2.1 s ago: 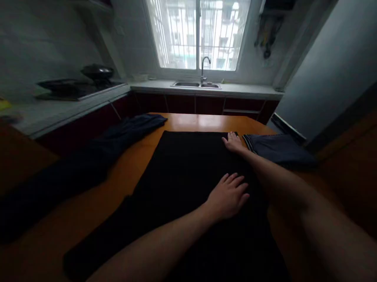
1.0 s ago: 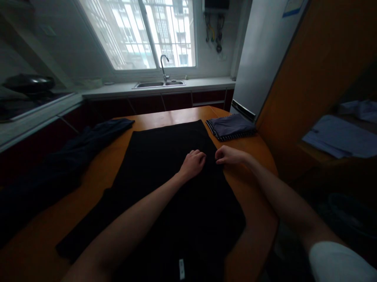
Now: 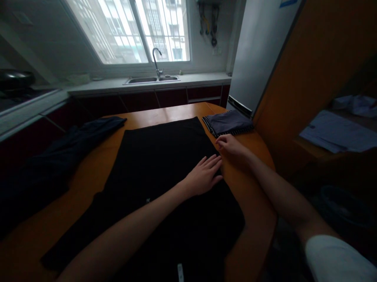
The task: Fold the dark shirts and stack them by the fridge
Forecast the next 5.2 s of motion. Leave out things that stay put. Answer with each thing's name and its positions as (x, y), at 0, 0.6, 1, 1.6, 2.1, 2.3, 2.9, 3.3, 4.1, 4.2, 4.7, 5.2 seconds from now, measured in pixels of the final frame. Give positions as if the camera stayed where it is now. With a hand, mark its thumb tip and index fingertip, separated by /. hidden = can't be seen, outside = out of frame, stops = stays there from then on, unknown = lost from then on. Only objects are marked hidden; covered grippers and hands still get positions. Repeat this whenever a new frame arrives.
black polo shirt: (170, 182) (168, 181) (169, 181) (168, 180) (169, 180) (170, 181) (169, 180) (169, 181) (170, 182) (170, 182) (170, 182) (177, 185)
left hand: (222, 177)/(225, 163) (221, 176)/(218, 160) (222, 191)/(224, 177) (210, 182)/(210, 176) (193, 186)/(204, 174) (226, 193)/(230, 179) unknown
right hand: (218, 142)/(215, 145) (218, 158)/(219, 158) (220, 159)/(220, 158) (220, 159)/(220, 158) (219, 159)/(219, 158) (217, 159)/(220, 157) (214, 142)/(213, 142) (202, 153)/(199, 145) (206, 149)/(202, 143) (206, 149)/(202, 143) (214, 137)/(208, 136) (206, 145)/(201, 146)

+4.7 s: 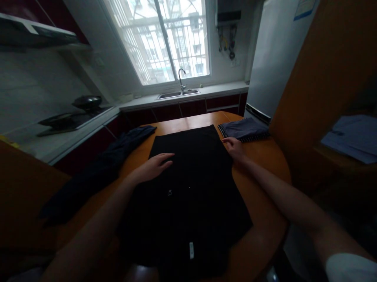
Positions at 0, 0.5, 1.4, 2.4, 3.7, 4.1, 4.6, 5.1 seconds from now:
left hand: (172, 162)/(174, 156) (121, 216)/(117, 214) (142, 172)/(144, 171) (146, 183)/(144, 184) (144, 173)/(147, 168) (142, 208)/(147, 196) (136, 255)/(131, 222) outside/(151, 244)
right hand: (227, 142)/(221, 142) (218, 149)/(214, 149) (163, 199)/(163, 192) (163, 212)/(164, 214) (163, 209)/(156, 199) stops

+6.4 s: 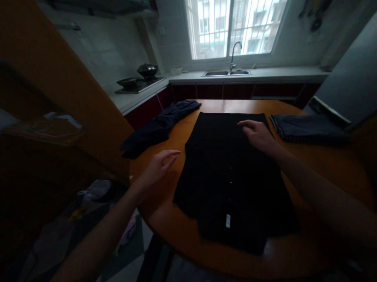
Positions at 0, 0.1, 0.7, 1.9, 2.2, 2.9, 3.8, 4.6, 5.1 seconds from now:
left hand: (175, 158)/(179, 153) (186, 147)/(187, 145) (191, 144)/(186, 149) (204, 155)/(206, 145) (197, 146)/(196, 138) (196, 144)/(193, 147) (209, 155)/(208, 145) (200, 145)/(195, 137) (198, 144)/(195, 138)
right hand: (242, 128)/(236, 125) (267, 122)/(260, 121) (286, 136)/(280, 135) (279, 139)/(273, 139) (278, 138)/(272, 139) (271, 142)/(265, 143) (265, 143)/(260, 140) (248, 149)/(249, 142) (255, 147)/(258, 141)

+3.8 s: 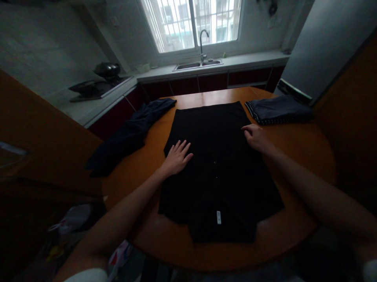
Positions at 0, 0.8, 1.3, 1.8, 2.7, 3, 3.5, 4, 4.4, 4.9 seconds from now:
left hand: (192, 154)/(190, 144) (182, 145)/(175, 138) (179, 144)/(175, 139) (173, 140)/(171, 134) (193, 156)/(188, 142) (198, 162)/(192, 146) unknown
right hand: (245, 131)/(240, 129) (230, 140)/(231, 133) (236, 137)/(238, 131) (237, 134)/(238, 127) (219, 154)/(220, 141) (217, 159)/(219, 143) (217, 159)/(220, 142) unknown

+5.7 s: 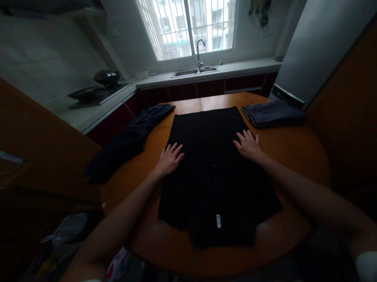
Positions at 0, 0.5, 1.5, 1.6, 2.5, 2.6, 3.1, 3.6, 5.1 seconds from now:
left hand: (183, 154)/(182, 146) (194, 176)/(199, 157) (214, 247)/(214, 214) (213, 245)/(213, 215) (212, 247)/(214, 219) (211, 253)/(214, 221) (198, 237)/(206, 218) (194, 212)/(197, 206) (189, 231)/(196, 219)
right hand: (234, 141)/(237, 134) (238, 176)/(228, 165) (240, 244)/(230, 218) (240, 244)/(231, 218) (242, 249)/(231, 223) (244, 253)/(231, 223) (249, 234)/(237, 216) (247, 206)/(240, 197) (256, 228)/(245, 221)

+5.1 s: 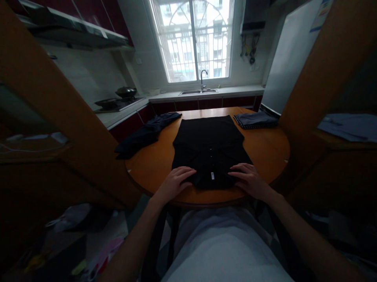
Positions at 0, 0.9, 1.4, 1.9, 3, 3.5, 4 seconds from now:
left hand: (191, 182)/(196, 173) (184, 170)/(184, 162) (177, 172)/(177, 173) (176, 172)/(176, 172) (214, 171)/(210, 159) (207, 172)/(198, 158) (214, 177)/(212, 163)
right hand: (236, 181)/(229, 175) (234, 157)/(236, 156) (248, 166)/(248, 168) (250, 165)/(250, 166) (217, 171)/(217, 159) (225, 168)/(230, 155) (216, 171)/(213, 159)

